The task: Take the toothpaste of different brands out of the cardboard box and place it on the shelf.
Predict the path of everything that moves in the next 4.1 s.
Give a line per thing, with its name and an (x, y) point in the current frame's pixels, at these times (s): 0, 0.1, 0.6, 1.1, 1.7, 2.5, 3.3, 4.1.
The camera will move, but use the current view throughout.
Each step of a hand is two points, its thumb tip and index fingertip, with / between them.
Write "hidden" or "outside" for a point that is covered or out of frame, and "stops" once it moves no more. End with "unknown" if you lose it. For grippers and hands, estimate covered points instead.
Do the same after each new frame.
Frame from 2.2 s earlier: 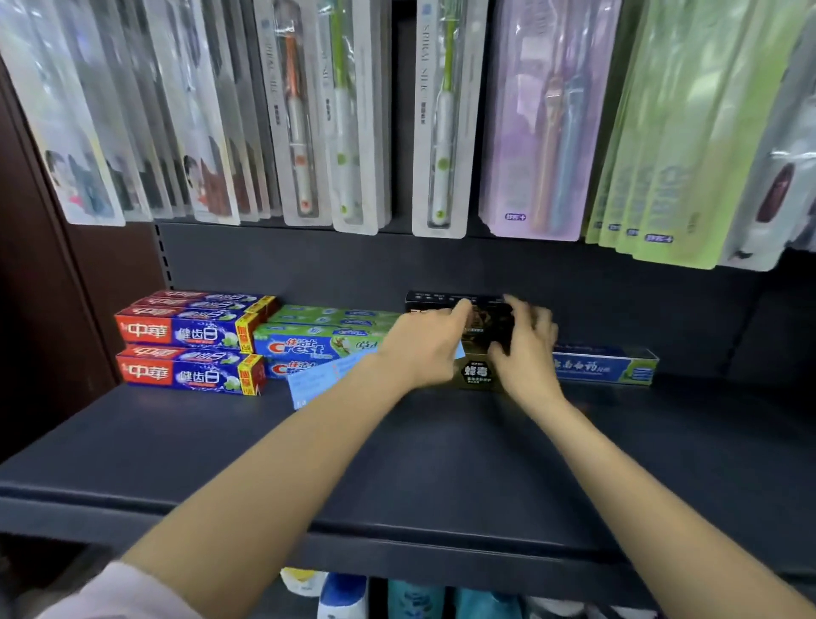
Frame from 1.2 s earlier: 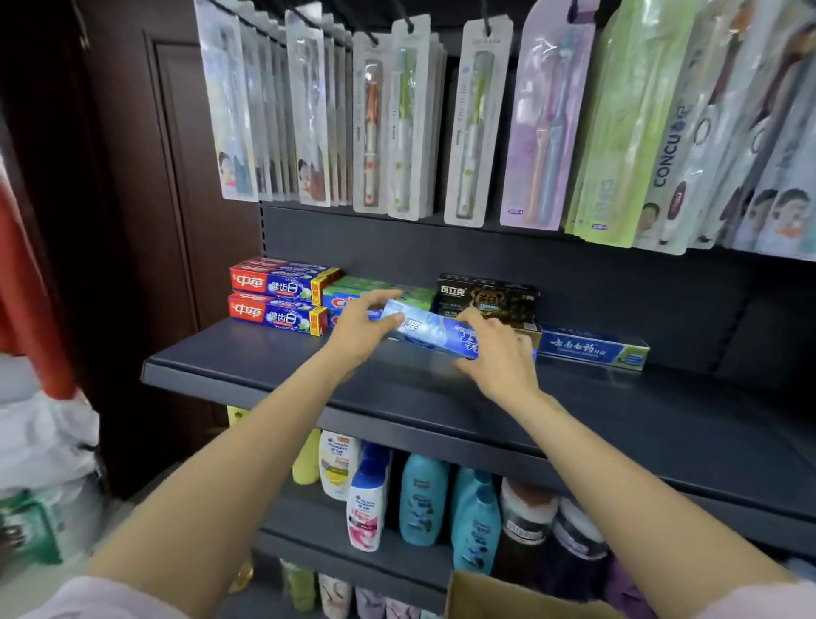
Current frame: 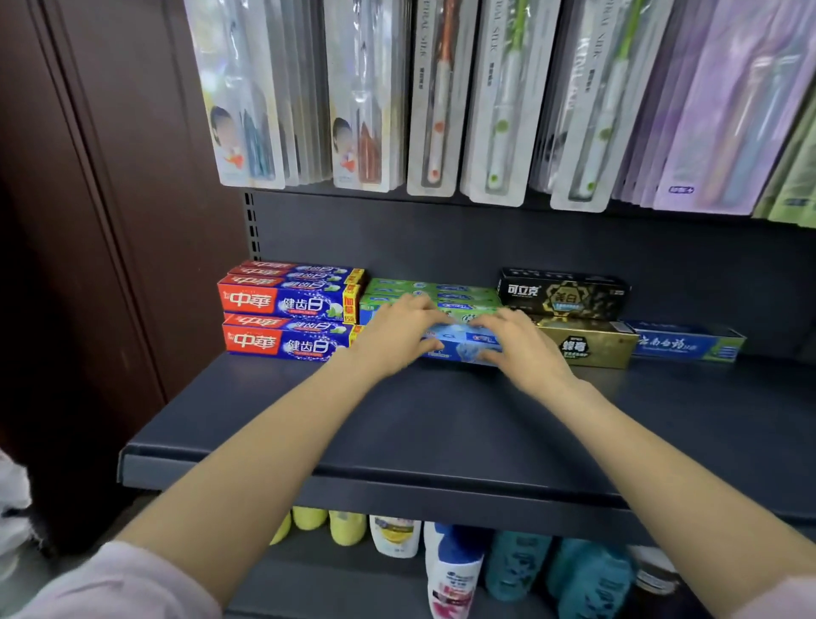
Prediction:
light blue Crest toothpaste box: (440, 343) (438, 350) (455, 356) (460, 362) stops
red and blue Zhonghua toothpaste box: hidden hidden hidden outside outside outside outside (569, 331)
green Crest toothpaste box: hidden hidden hidden outside outside outside outside (594, 380)
left hand: (440, 339)/(451, 312) (421, 341)/(437, 316) (451, 350)/(457, 330) outside/(782, 478) outside outside outside (621, 372)/(552, 355)
right hand: (476, 350)/(470, 314) (484, 351)/(475, 319) (498, 363)/(494, 339) outside outside outside outside (640, 374)/(618, 385)

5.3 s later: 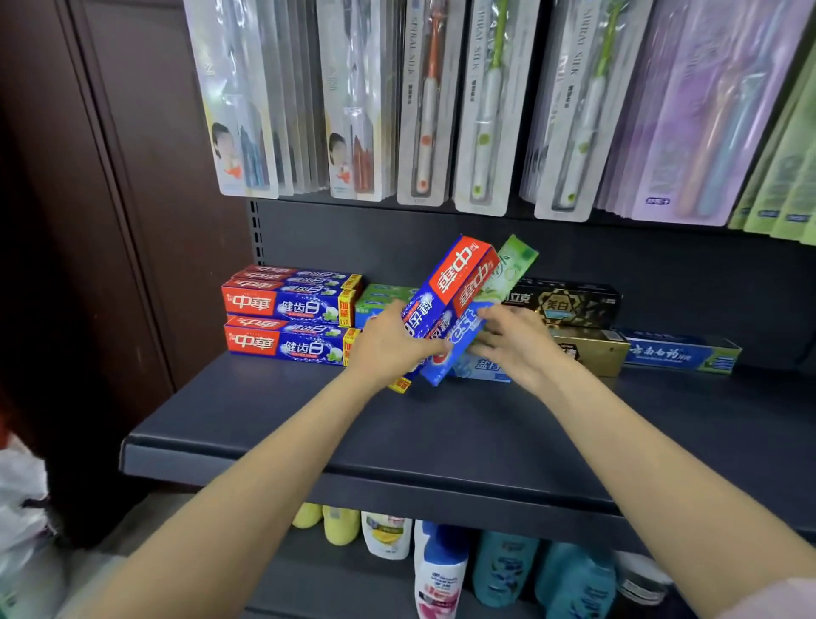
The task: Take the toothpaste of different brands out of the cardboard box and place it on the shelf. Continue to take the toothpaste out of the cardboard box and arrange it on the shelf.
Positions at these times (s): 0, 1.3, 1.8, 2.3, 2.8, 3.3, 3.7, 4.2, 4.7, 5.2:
red and blue Zhonghua toothpaste box: (436, 304) (488, 325) (634, 353) (441, 343) (288, 314) (295, 320) (294, 311) (278, 311) stops
green Crest toothpaste box: (478, 310) (439, 329) stops
left hand: (452, 343)/(417, 319) (473, 348)/(458, 303) (664, 344)/(592, 255) (408, 316)/(386, 281) (248, 306)/(241, 281) (268, 317)/(247, 279) (277, 315)/(282, 276) (439, 350)/(437, 335) outside outside
right hand: (473, 313)/(467, 312) (545, 310)/(548, 303) (648, 329)/(648, 284) (444, 366)/(446, 320) (281, 311)/(285, 274) (303, 325)/(326, 290) (307, 318)/(316, 279) (477, 363)/(470, 355) outside outside

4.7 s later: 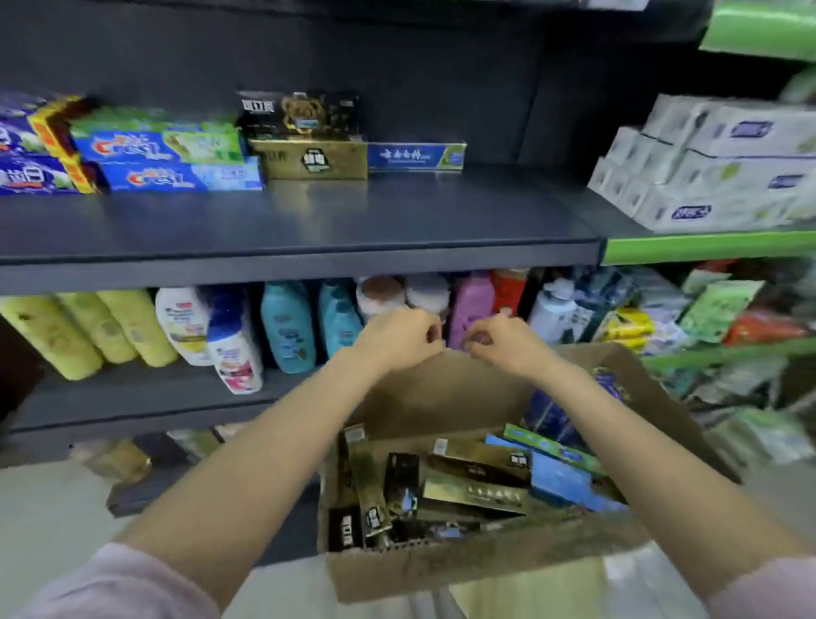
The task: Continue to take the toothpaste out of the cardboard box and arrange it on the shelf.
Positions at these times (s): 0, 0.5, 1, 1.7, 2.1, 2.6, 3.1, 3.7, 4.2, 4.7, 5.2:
gold toothpaste box: (482, 459) (492, 455) (467, 427) (480, 402) (463, 347) (345, 249) (55, 137) outside (126, 92) (284, 110) (324, 93)
light blue Crest toothpaste box: (542, 470) (542, 470) (514, 463) (504, 402) (496, 339) (394, 254) (225, 181) (157, 184) (165, 187) stops
left hand: (441, 338)/(435, 339) (469, 451)/(480, 428) (465, 451)/(451, 434) (465, 371)/(456, 368) (435, 280)/(434, 304) (310, 194)/(335, 228) (94, 107)/(65, 133) (59, 105)/(11, 98) (169, 164)/(155, 85) (274, 181)/(253, 125) (338, 155)/(298, 124)
right hand: (469, 345)/(464, 346) (529, 440)/(510, 426) (510, 448)/(498, 434) (502, 342)/(483, 340) (491, 253)/(476, 287) (368, 191)/(352, 219) (185, 158)/(174, 134) (160, 180)/(132, 158) (211, 84)/(195, 62) (342, 112)/(326, 72) (333, 102)/(350, 103)

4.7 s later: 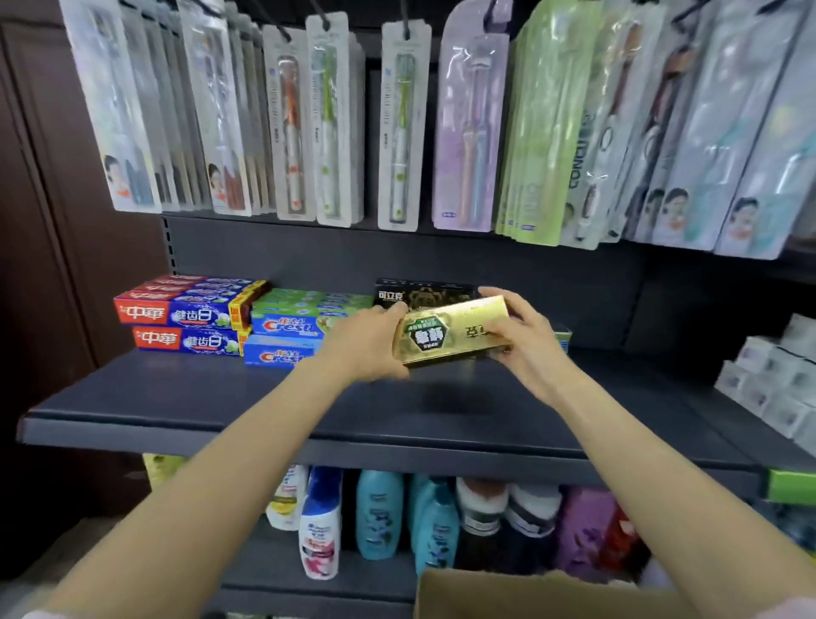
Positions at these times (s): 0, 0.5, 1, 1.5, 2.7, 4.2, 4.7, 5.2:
gold toothpaste box: (440, 332) (461, 312) (430, 295) (430, 307) hidden (428, 306) stops
dark blue Yunnan Baiyao toothpaste box: hidden hidden hidden hidden outside (637, 412) (553, 339) (533, 330)
dark blue Yunnan Baiyao toothpaste box: hidden hidden hidden hidden outside (655, 541) (532, 421) (561, 396)
left hand: (408, 373)/(398, 325) (465, 352)/(430, 320) (378, 296)/(376, 263) (395, 302)/(395, 279) outside (679, 433)/(627, 415) (581, 350)/(535, 343) (558, 311)/(528, 332)
right hand: (479, 324)/(470, 295) (465, 308)/(476, 304) (425, 291)/(404, 262) (434, 303)/(428, 281) outside (728, 362)/(717, 374) (604, 298)/(583, 322) (555, 364)/(548, 321)

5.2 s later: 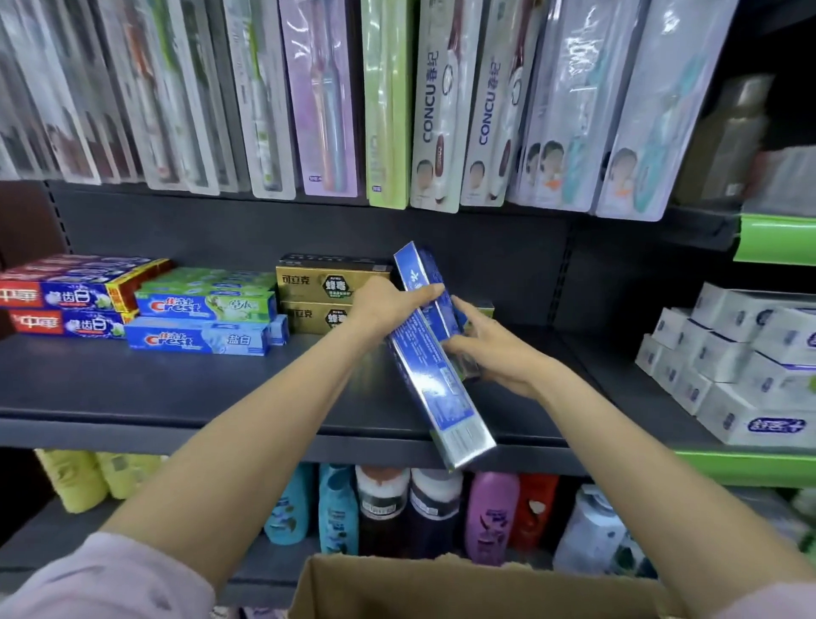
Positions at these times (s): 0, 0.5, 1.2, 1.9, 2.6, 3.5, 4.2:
dark blue Yunnan Baiyao toothpaste box: (436, 306) (449, 310) (431, 317) (440, 327) stops
dark blue Yunnan Baiyao toothpaste box: (433, 376) (414, 349) (419, 344) (434, 317) (443, 294) (426, 288) (426, 288)
left hand: (442, 284)/(412, 308) (375, 265)/(362, 298) (374, 263)/(365, 293) (432, 276)/(421, 283) (408, 291)/(417, 270) (571, 495)/(566, 494) outside
right hand: (434, 342)/(436, 296) (456, 305)/(458, 311) (419, 305)/(420, 291) (428, 308)/(431, 313) (460, 300)/(450, 265) (655, 524)/(639, 531) outside/(669, 617)

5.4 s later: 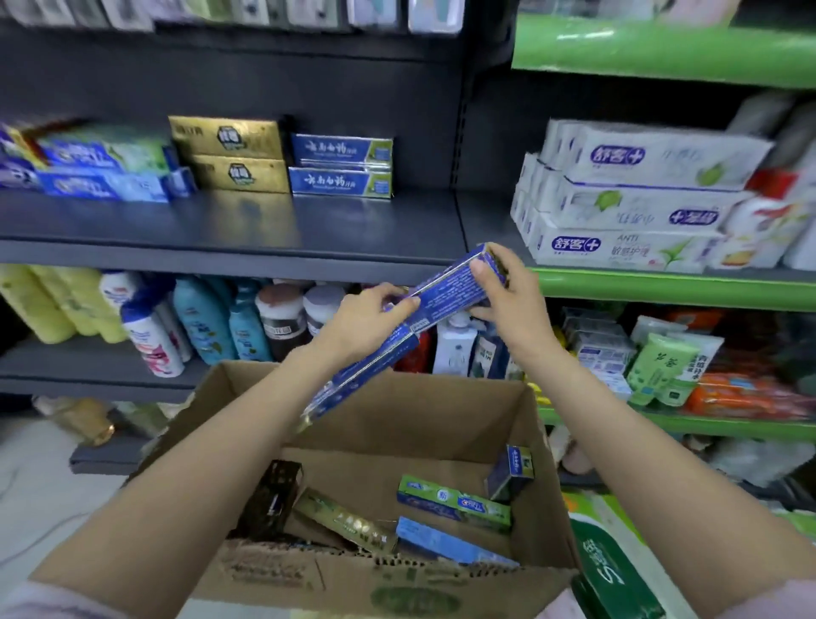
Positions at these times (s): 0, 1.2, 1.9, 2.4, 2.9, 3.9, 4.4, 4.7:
dark blue Yunnan Baiyao toothpaste box: (427, 304) (307, 94) (287, 105) (308, 119) (249, 87) stops
dark blue Yunnan Baiyao toothpaste box: (363, 368) (246, 168) (194, 137) (192, 128) (215, 122) (280, 108) (294, 140) (291, 150)
left hand: (416, 296)/(406, 296) (319, 151)/(285, 122) (310, 144)/(288, 139) (308, 130)/(288, 127) (299, 91)/(273, 90) (309, 179)/(290, 149) (276, 173)/(284, 133) (292, 172)/(293, 119)
right hand: (474, 259)/(473, 247) (335, 125)/(344, 127) (313, 116)/(311, 85) (340, 160)/(310, 124) (282, 145)/(287, 133) (318, 129)/(329, 131) (326, 185)/(306, 132) (340, 185)/(334, 128)

